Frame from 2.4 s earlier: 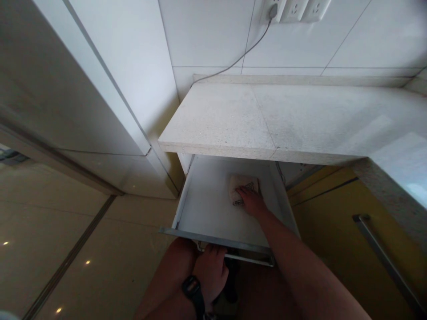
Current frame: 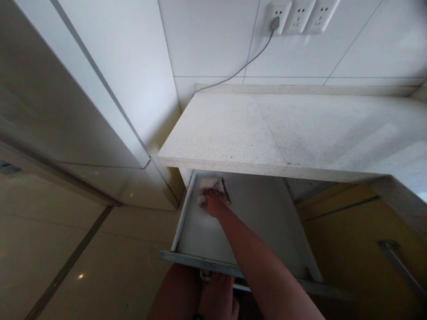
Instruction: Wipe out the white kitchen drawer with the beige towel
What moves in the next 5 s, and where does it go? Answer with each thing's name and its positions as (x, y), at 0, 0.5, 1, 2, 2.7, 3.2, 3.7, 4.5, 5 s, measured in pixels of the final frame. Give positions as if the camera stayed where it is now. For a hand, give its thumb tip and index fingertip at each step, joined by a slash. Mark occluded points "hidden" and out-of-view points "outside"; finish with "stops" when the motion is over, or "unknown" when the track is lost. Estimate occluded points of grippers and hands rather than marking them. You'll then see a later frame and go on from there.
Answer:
beige patterned towel: (213, 191) (238, 193) (242, 201) (267, 231) (274, 234) (273, 233) (273, 233) (272, 233) (271, 230)
right hand: (204, 205)/(205, 194) (235, 204)/(234, 196) (234, 212)/(234, 205) (262, 244)/(261, 240) (267, 250)/(264, 241) (267, 249)/(264, 237) stops

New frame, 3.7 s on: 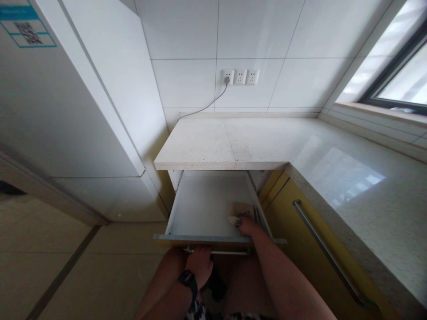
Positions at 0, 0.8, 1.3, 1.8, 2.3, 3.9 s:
beige patterned towel: (242, 215) (241, 215) (240, 214) (237, 217) (230, 205) (238, 194)
right hand: (237, 226)/(236, 221) (238, 225)/(236, 220) (238, 225)/(236, 220) (232, 221)/(233, 217) (222, 200)/(227, 194) (234, 195)/(235, 187)

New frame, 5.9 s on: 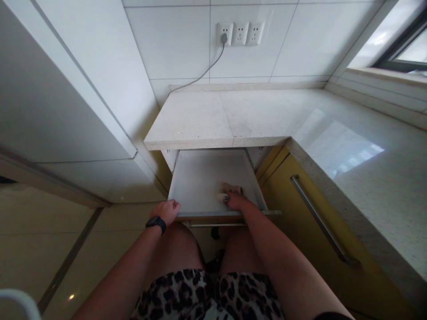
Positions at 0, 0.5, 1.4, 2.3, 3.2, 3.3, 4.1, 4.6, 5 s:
beige patterned towel: (228, 195) (227, 196) (225, 194) (225, 209) (226, 216) stops
white drawer with yellow front: (213, 184) (214, 184) (214, 186) (215, 197) (216, 202) stops
left hand: (177, 203)/(174, 210) (177, 204)/(174, 209) (186, 219)/(188, 212) (181, 237)/(184, 227) (180, 251)/(185, 236) stops

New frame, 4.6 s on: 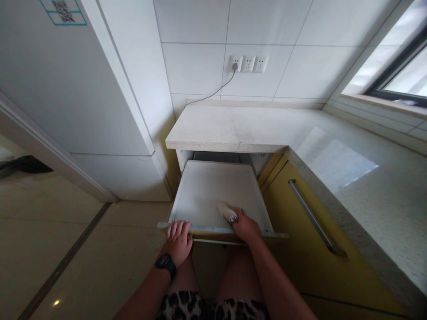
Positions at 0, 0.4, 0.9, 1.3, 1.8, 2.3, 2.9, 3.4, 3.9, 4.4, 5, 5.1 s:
beige patterned towel: (228, 212) (229, 212) (228, 213) (227, 218) (228, 219) stops
right hand: (236, 222)/(235, 216) (236, 222)/(234, 216) (235, 221)/(235, 216) (234, 224)/(234, 219) (235, 226)/(236, 221) (237, 239)/(234, 223) (239, 238)/(235, 227) (239, 239)/(236, 229) (238, 240)/(235, 228) stops

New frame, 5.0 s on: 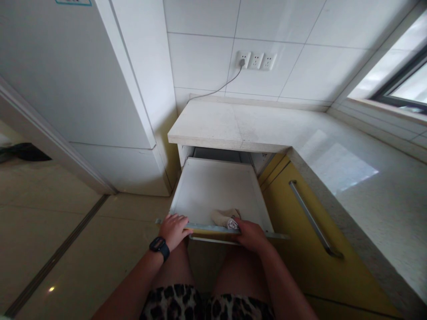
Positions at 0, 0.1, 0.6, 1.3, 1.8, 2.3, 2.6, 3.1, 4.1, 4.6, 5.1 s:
beige patterned towel: (226, 219) (226, 219) (226, 218) (224, 216) (224, 216) (226, 214) (236, 211) (233, 208) (284, 191) hidden hidden
right hand: (235, 238)/(233, 223) (235, 238)/(233, 223) (233, 239)/(233, 223) (231, 235)/(231, 222) (226, 227)/(231, 220) (233, 215)/(235, 217) (243, 207)/(240, 210) (236, 208)/(240, 214) (312, 189)/(297, 194) unknown

